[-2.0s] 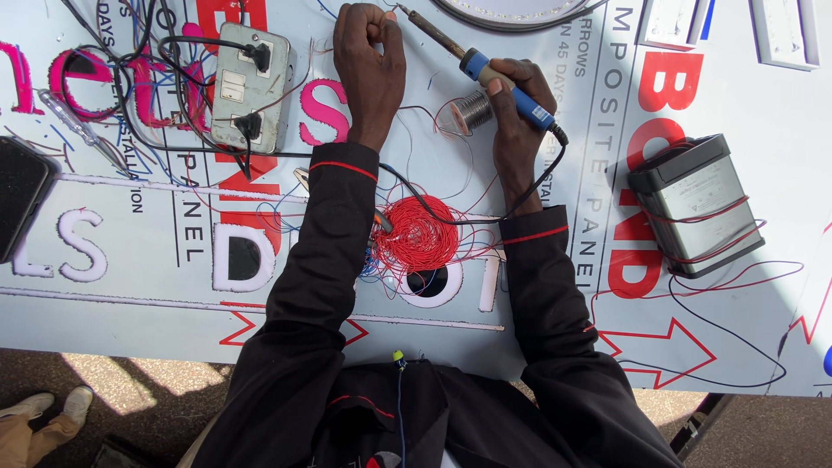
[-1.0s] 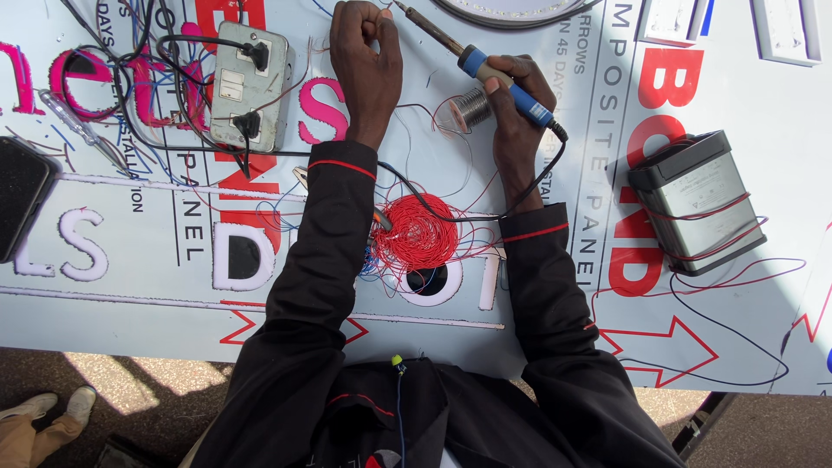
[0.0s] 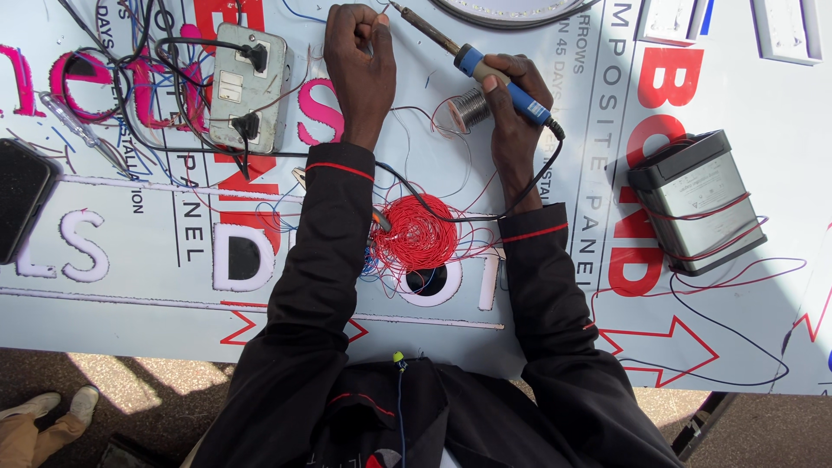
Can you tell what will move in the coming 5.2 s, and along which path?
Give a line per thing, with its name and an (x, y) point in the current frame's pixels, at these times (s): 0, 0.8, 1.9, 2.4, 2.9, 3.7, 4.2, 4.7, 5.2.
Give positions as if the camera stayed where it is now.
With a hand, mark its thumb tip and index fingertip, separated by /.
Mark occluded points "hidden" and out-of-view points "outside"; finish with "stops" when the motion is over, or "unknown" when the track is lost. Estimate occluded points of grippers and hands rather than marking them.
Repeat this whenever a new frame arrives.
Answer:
blue-handled soldering iron: (477, 66) (473, 66) (523, 59) (562, 32) outside outside outside stops
short thin red wire: (382, 10) (379, 12) outside outside outside outside stops
left hand: (379, 18)/(377, 34) (375, 21)/(374, 35) (359, 7)/(364, 17) outside outside stops
right hand: (487, 78)/(485, 64) (484, 77)/(482, 64) (546, 65)/(535, 58) (597, 46)/(575, 29) outside outside outside stops

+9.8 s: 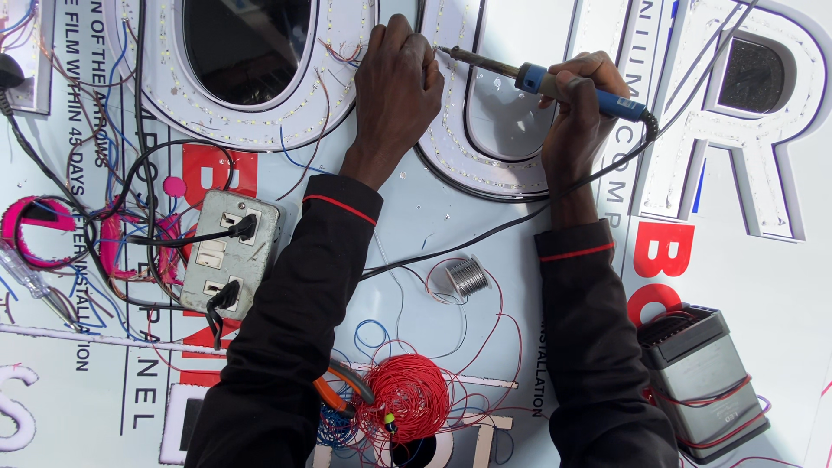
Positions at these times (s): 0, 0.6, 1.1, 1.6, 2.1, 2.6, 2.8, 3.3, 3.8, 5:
blue-handled soldering iron: (541, 81) (539, 82) (567, 78) (485, 164) (458, 216) (452, 240) (449, 242) (471, 213) (489, 178) (470, 188)
black power plug: (226, 295) (226, 295) (226, 295) (226, 295) (227, 298) (229, 301) (227, 297) (216, 306) (210, 307) (143, 298)
short thin red wire: (350, 60) (348, 62) (354, 62) (340, 125) stops
left hand: (423, 65)/(421, 69) (424, 65)/(421, 70) (431, 89)/(424, 57) (192, 227)/(178, 247) (241, 206)/(239, 198) (238, 274)/(238, 277) (241, 272)/(235, 272) (241, 296)/(210, 280) (230, 292)/(215, 280) (168, 284)/(172, 268)
right hand: (566, 79)/(557, 87) (564, 79)/(557, 90) (599, 71)/(586, 79) (525, 160)/(504, 157) (507, 214)/(473, 202) (495, 238)/(466, 228) (494, 242)/(465, 230) (519, 225)/(487, 198) (535, 188)/(501, 160) (509, 199)/(487, 177)

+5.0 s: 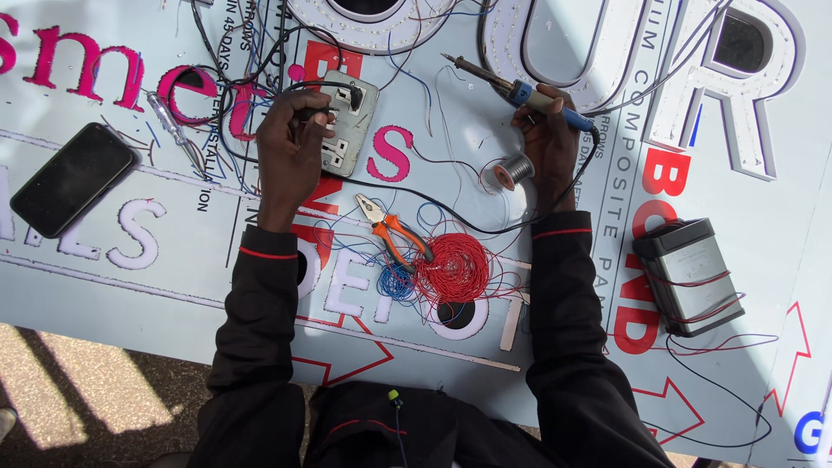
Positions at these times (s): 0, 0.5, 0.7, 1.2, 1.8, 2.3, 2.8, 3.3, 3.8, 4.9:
blue-handled soldering iron: (526, 95) (509, 77) (451, 88) (438, 106) (460, 99) (468, 111) (495, 119) (496, 135) (508, 144) (587, 48)
black power plug: (306, 114) (328, 113) (318, 116) (324, 144) (334, 152) (335, 149) (329, 149) (334, 151) hidden (339, 151)
left hand: (320, 111)/(321, 103) (332, 116)/(333, 94) (330, 116)/(331, 98) (344, 145)/(339, 134) (349, 151)/(341, 146) (346, 157)/(341, 135) (342, 157)/(341, 140) (344, 160)/(333, 133) (341, 147)/(329, 128) (461, 40)/(483, 22)
right hand: (558, 101)/(540, 89) (514, 119)/(504, 100) (447, 132)/(436, 124) (433, 140)/(423, 135) (465, 132)/(455, 125) (456, 144)/(438, 144) (536, 141)/(515, 105) (529, 159)/(519, 125) (537, 167)/(531, 144) (610, 66)/(595, 44)

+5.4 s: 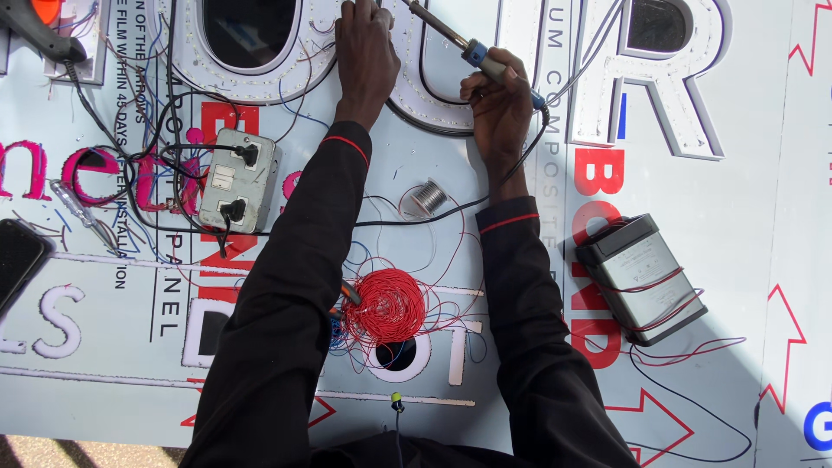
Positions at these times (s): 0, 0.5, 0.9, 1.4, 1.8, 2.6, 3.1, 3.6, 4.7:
blue-handled soldering iron: (481, 57) (483, 57) (482, 55) (487, 61) (486, 65) (387, 234) stops
left hand: (383, 34)/(389, 21) (376, 33)/(383, 23) (379, 70)/(377, 38) (324, 163)/(322, 143) (341, 115)/(348, 120) (315, 208)/(309, 208) (299, 204)/(297, 201) (293, 202)/(294, 200) (290, 202)/(293, 198)
right hand: (508, 70)/(490, 52) (508, 70)/(492, 50) (507, 70)/(490, 49) (508, 70)/(489, 53) (504, 76)/(485, 58) (401, 256)/(398, 234) (410, 252)/(402, 242) stops

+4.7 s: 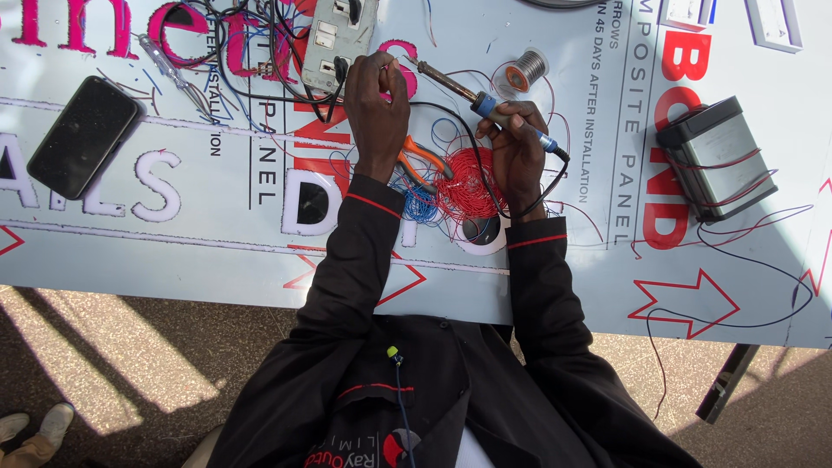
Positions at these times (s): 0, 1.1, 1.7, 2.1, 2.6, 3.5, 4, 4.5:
blue-handled soldering iron: (490, 108) outside outside outside outside outside outside outside
left hand: (392, 67)/(395, 63) outside outside outside outside outside stops
right hand: (514, 120)/(505, 113) outside outside outside outside outside outside outside

